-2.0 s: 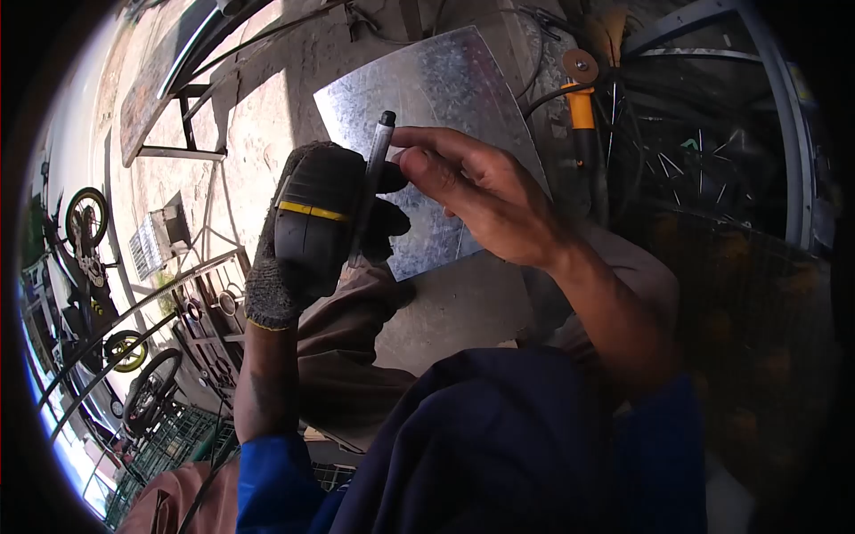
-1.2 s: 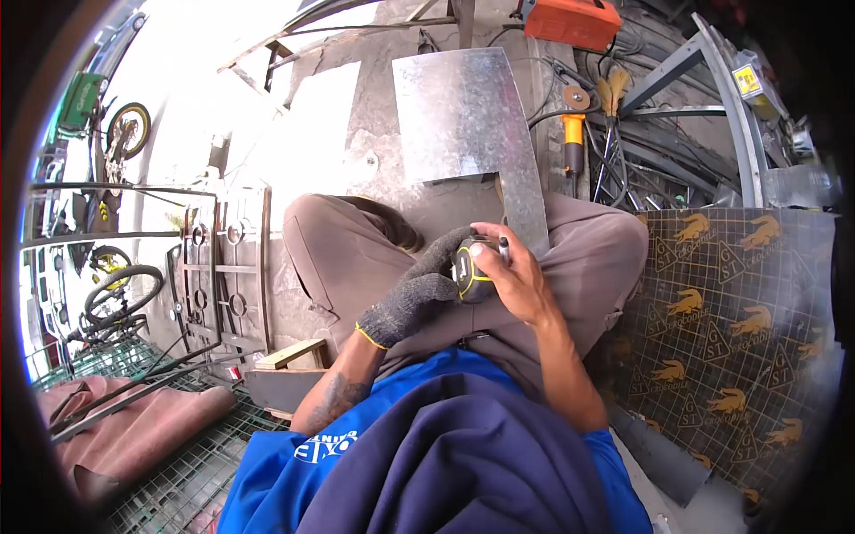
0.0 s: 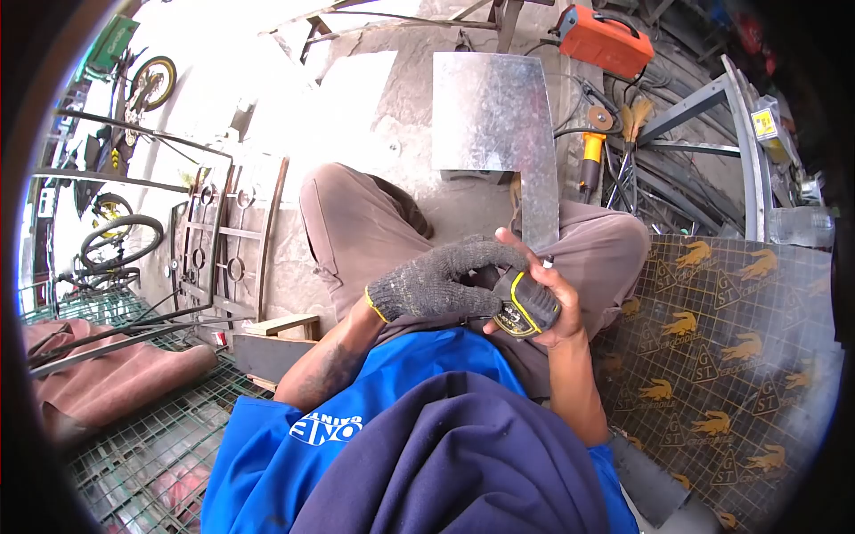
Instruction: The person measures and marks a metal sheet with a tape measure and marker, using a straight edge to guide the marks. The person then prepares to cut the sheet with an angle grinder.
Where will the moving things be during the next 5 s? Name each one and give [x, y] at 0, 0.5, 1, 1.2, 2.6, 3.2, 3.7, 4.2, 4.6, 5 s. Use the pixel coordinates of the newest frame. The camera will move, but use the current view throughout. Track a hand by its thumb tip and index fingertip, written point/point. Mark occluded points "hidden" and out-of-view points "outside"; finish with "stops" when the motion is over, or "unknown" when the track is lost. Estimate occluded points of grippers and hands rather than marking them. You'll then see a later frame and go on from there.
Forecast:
black and yellow tape measure: [525, 304] [507, 288] [499, 265] [542, 215] [592, 194] [593, 197] [590, 149] [569, 98] stops
white marker pen: [546, 264] [559, 277] [551, 208] [549, 192] [583, 174] [584, 177] [590, 124] [578, 84] [566, 77] [569, 81]
left hand: [499, 306]/[518, 262] [489, 287]/[472, 259] [472, 226]/[455, 230] [438, 144]/[426, 153] [452, 161]/[443, 146] [447, 159]/[442, 147] [438, 93]/[431, 89] [510, 104]/[499, 67] [504, 92]/[483, 61] [505, 90]/[489, 65]
right hand: [540, 267]/[497, 238] [530, 269]/[511, 255] [470, 255]/[484, 228] [528, 195]/[533, 179] [572, 174]/[577, 168] [574, 180]/[577, 172] [581, 120]/[585, 115] [564, 79]/[566, 78] [552, 72]/[556, 73] [553, 78]/[563, 81]

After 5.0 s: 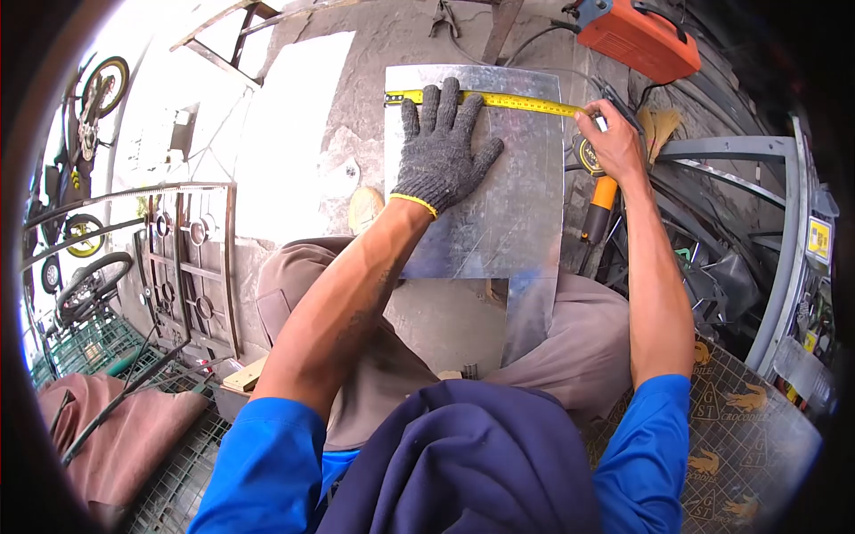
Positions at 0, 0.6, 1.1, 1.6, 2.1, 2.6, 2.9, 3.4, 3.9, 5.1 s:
black and yellow tape measure: [589, 154] [581, 150] [550, 123] [552, 122] [534, 112] [529, 109] [527, 108] [527, 108] [532, 110] [514, 103]
white marker pen: [598, 121] [600, 119] [604, 120] [626, 101] [553, 108] [517, 142] [512, 143] [577, 147] [579, 113] [550, 128]
clear marker cap: hidden hidden hidden [597, 77] [535, 91] [506, 139] [500, 142] [501, 134] stops
left hand: [499, 144]/[477, 94] [502, 145]/[488, 97] [505, 145]/[490, 96] [510, 146]/[493, 97] stops
right hand: [576, 115]/[588, 114] [580, 100]/[585, 121] [587, 103]/[591, 110] [632, 85]/[605, 90] [560, 129]/[555, 104] [515, 145]/[517, 136] [514, 153]/[518, 135] [558, 129]/[564, 96] [570, 95]/[557, 89] [529, 121]/[535, 118]

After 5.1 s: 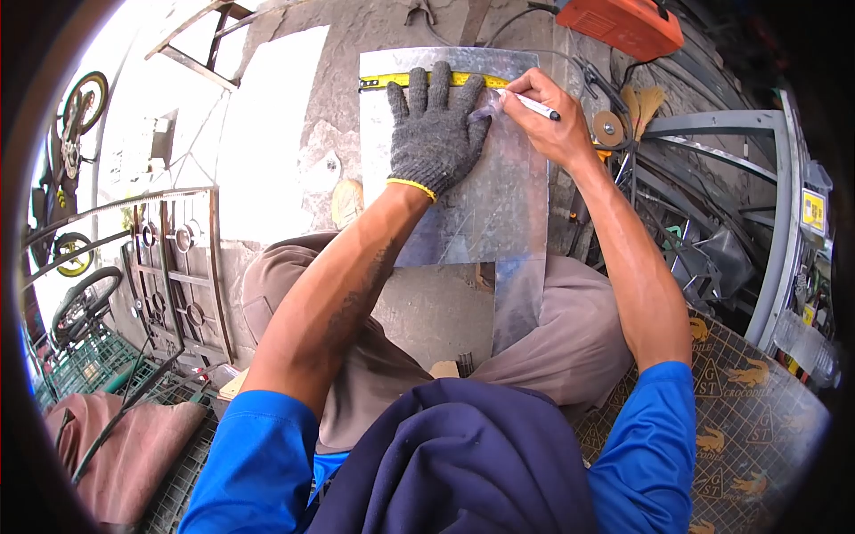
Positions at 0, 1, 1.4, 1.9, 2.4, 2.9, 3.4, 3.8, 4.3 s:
white marker pen: [530, 104] [529, 104] [529, 103] [527, 104] [545, 92] [538, 97] [535, 97] [535, 98] [545, 93]
right hand: [507, 98]/[514, 96] [504, 98]/[512, 94] [503, 99]/[512, 96] [504, 97]/[512, 93] [524, 87]/[522, 78] [517, 96]/[514, 90] [517, 95]/[512, 89] [517, 96]/[512, 89] [523, 86]/[516, 80]

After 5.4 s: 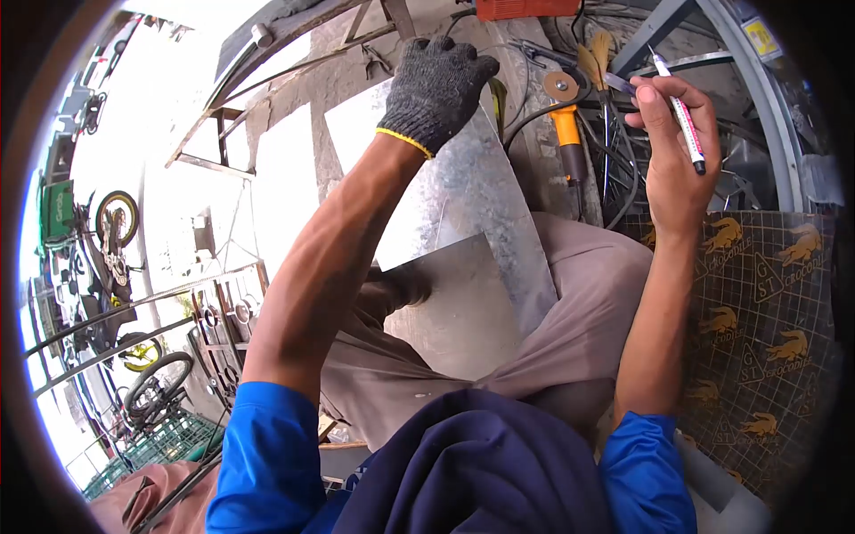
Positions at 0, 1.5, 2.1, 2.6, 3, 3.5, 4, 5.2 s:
white marker pen: [681, 116] [663, 152] [674, 155] [667, 154] [667, 172] [638, 194] [671, 186] [402, 72]
clear marker cap: [620, 84] hidden [591, 94] [602, 108] [643, 164] [594, 198] hidden hidden
left hand: [474, 74]/[488, 66] [620, 160]/[623, 123] [570, 102]/[571, 84] [586, 120]/[581, 96] [622, 180]/[627, 156] [579, 222]/[572, 185] [400, 257]/[386, 252] [357, 236]/[354, 232]
right hand: [651, 91]/[652, 77] [638, 136]/[640, 119] [723, 152]/[659, 139] [716, 149]/[648, 145] [703, 145]/[644, 118] [613, 159]/[554, 150] [650, 162]/[629, 155] [450, 119]/[454, 127]

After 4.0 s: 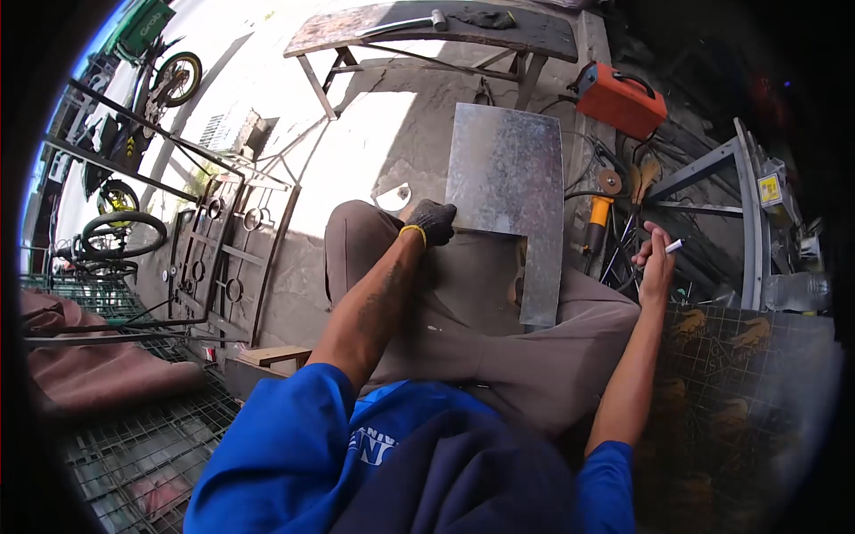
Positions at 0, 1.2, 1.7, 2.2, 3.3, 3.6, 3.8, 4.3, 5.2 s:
white marker pen: [667, 250] [556, 107] [531, 410] hidden hidden [531, 428] [567, 421] [649, 356] [596, 388]
flat metal straight edge strip: hidden [562, 424] [562, 424] [562, 424] [562, 424] [553, 411] [592, 401] [578, 226] [483, 238]
left hand: [449, 232]/[440, 223] [423, 200]/[423, 195] [440, 193]/[439, 199] [443, 201]/[437, 183] [443, 213]/[436, 189] [439, 213]/[431, 189] [448, 184]/[421, 162] [585, 185]/[584, 215] [473, 215]/[465, 216]
right hand: [658, 228]/[646, 224] [555, 150]/[555, 156] [514, 411]/[520, 413] [519, 428]/[522, 426] [528, 428]/[524, 423] [519, 427]/[522, 423] [557, 418]/[563, 417] [647, 343]/[639, 345] [590, 391]/[598, 392]

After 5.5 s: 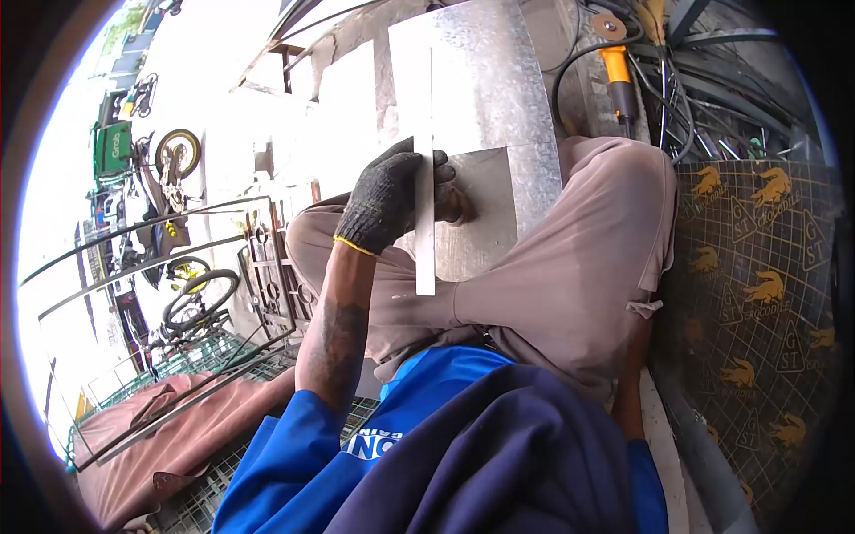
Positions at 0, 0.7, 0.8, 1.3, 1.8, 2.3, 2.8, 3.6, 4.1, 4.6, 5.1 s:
white marker pen: hidden hidden hidden hidden [735, 161] [643, 117] [505, 173] [488, 160] stops
flat metal straight edge strip: [423, 171] [454, 104] [464, 95] [477, 96] [485, 81] [490, 82] [488, 85] [487, 77] stops
left hand: [424, 160]/[433, 152] [452, 92]/[463, 92] [465, 96]/[473, 91] [473, 106]/[469, 65] [480, 109]/[479, 53] [485, 109]/[483, 48] [482, 109]/[479, 49] [485, 109]/[479, 42] [484, 107]/[478, 44] [484, 110]/[479, 43] [485, 111]/[486, 46]
right hand: [628, 319]/[638, 313] [630, 308]/[635, 298] [629, 311]/[634, 300] [648, 306]/[648, 297] [694, 132]/[687, 124] [602, 97]/[587, 98] [523, 175]/[527, 167] [519, 168]/[519, 161] [518, 168]/[519, 166] [518, 171]/[517, 169] [516, 166]/[520, 163]

